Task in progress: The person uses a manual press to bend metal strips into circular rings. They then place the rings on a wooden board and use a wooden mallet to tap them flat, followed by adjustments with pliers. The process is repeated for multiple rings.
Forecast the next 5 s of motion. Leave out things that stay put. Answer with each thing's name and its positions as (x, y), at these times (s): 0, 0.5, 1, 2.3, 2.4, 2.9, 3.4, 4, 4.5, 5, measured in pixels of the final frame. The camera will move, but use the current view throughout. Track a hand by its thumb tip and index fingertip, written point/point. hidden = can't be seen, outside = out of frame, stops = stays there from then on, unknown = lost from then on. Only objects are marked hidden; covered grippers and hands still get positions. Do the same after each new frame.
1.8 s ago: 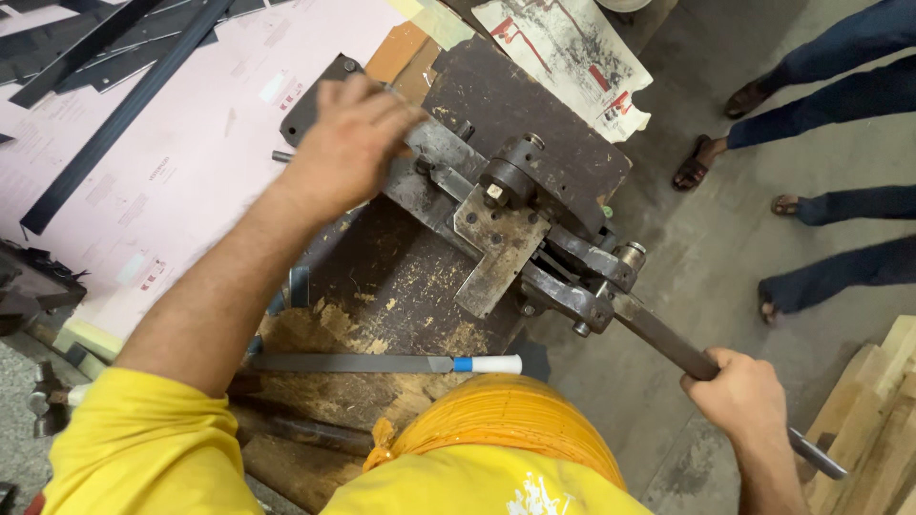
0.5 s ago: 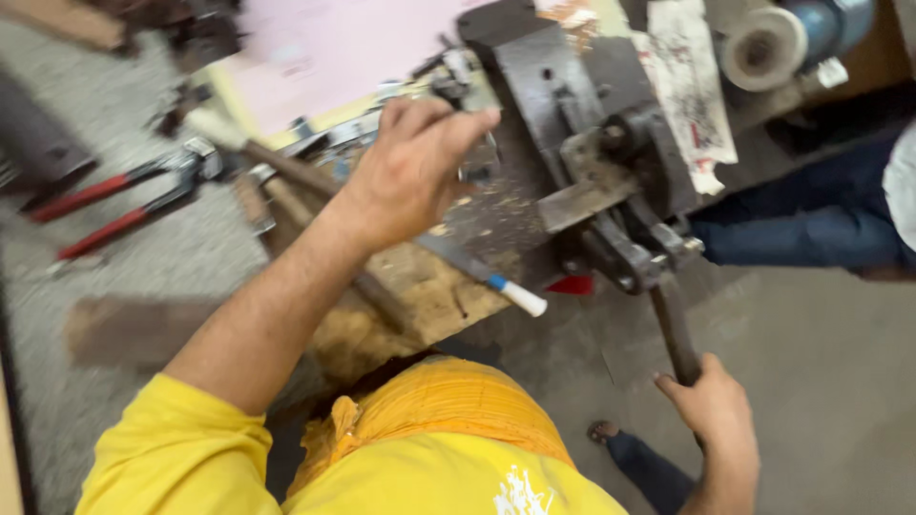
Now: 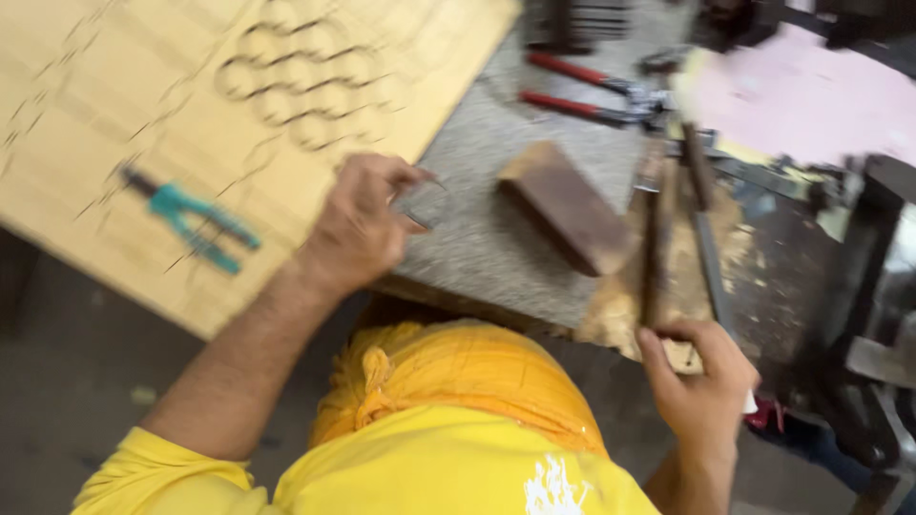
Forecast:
metal strip ring: (419, 203) (274, 170) (319, 129) (348, 69) (347, 68) (345, 64) (347, 68) (344, 70) (345, 73) (341, 68)
wooden block mallet: (565, 209) (510, 190) (520, 186) (539, 166) (546, 160) (585, 157) (578, 136) (485, 59) (496, 37) (481, 23)
left hand: (412, 208)/(409, 168) (304, 210)/(251, 134) (349, 152)/(313, 108) (366, 93)/(336, 69) (363, 89)/(336, 67) (348, 92)/(336, 65) (348, 98)/(338, 67) (348, 102)/(336, 65) (351, 102)/(337, 70) (344, 102)/(335, 65)
right hand: (653, 333)/(673, 332) (489, 211)/(528, 137) (504, 216)/(541, 156) (517, 193)/(554, 133) (521, 186)/(556, 117) (561, 186)/(575, 137) (542, 184)/(548, 147) (455, 115)/(466, 37) (449, 98)/(464, 18) (431, 92)/(442, 6)

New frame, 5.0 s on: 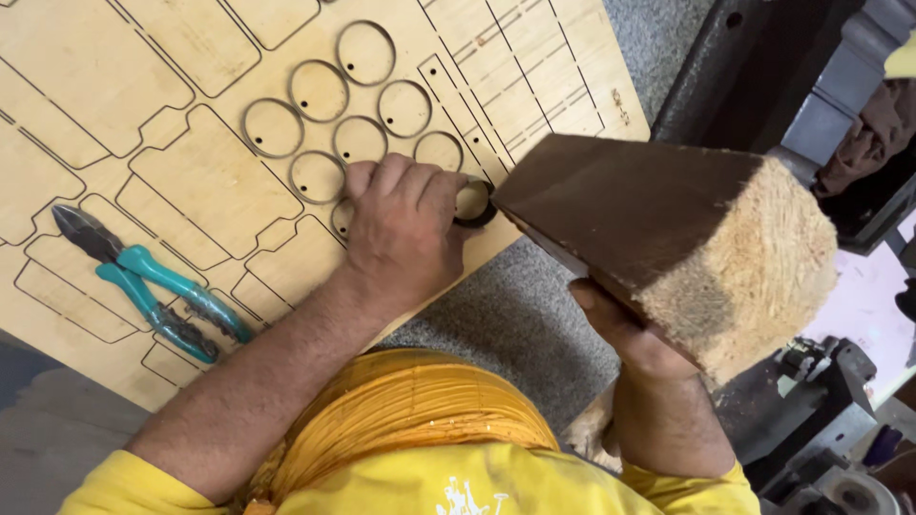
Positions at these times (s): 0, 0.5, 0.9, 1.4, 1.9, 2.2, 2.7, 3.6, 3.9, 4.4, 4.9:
wooden block mallet: (670, 246) (618, 193) (570, 242) (540, 271) (515, 322) (733, 389) (782, 397) (703, 320) (533, 266) (514, 238) (566, 273)
left hand: (451, 220)/(464, 185) (439, 214)/(446, 198) (475, 227)/(450, 206) (414, 262)/(388, 201) (410, 262)/(385, 209) stops
right hand: (568, 280)/(649, 236) (556, 256)/(718, 168) (531, 273)/(647, 222) (511, 282)/(636, 221) (503, 304)/(631, 253) (559, 355)/(728, 312) (558, 333)/(735, 286) (556, 265)/(716, 206) (515, 257)/(654, 205) (511, 265)/(643, 221) (522, 280)/(662, 243)

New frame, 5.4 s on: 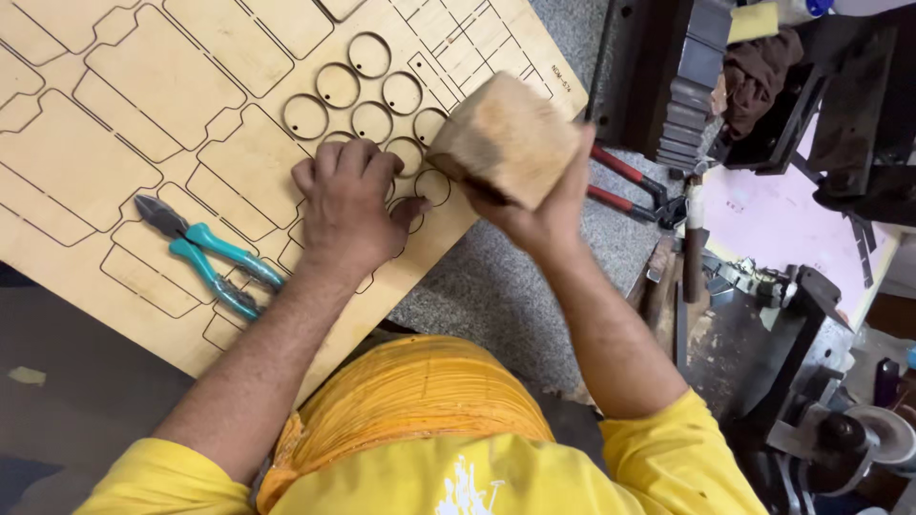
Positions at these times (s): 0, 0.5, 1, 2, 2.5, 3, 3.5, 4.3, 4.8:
wooden block mallet: (504, 143) (523, 135) (581, 133) (601, 277) (611, 297) stops
teal-handled pliers: (202, 252) (202, 252) (202, 252) (209, 251) (334, 279) (550, 287) (532, 163) (502, 144) (498, 140)
left hand: (422, 205)/(396, 164) (420, 207)/(396, 167) (422, 208)/(396, 173) (221, 325)/(238, 282) (345, 314)/(343, 287) (381, 257)/(369, 225) (356, 218)/(338, 169) stops
right hand: (489, 166)/(532, 107) (495, 173)/(550, 109) (524, 172)/(587, 116) (571, 297)/(623, 257) (398, 362)/(422, 292) (563, 289)/(582, 258) (530, 206)/(567, 167) (499, 198)/(561, 180) (506, 187)/(553, 177)

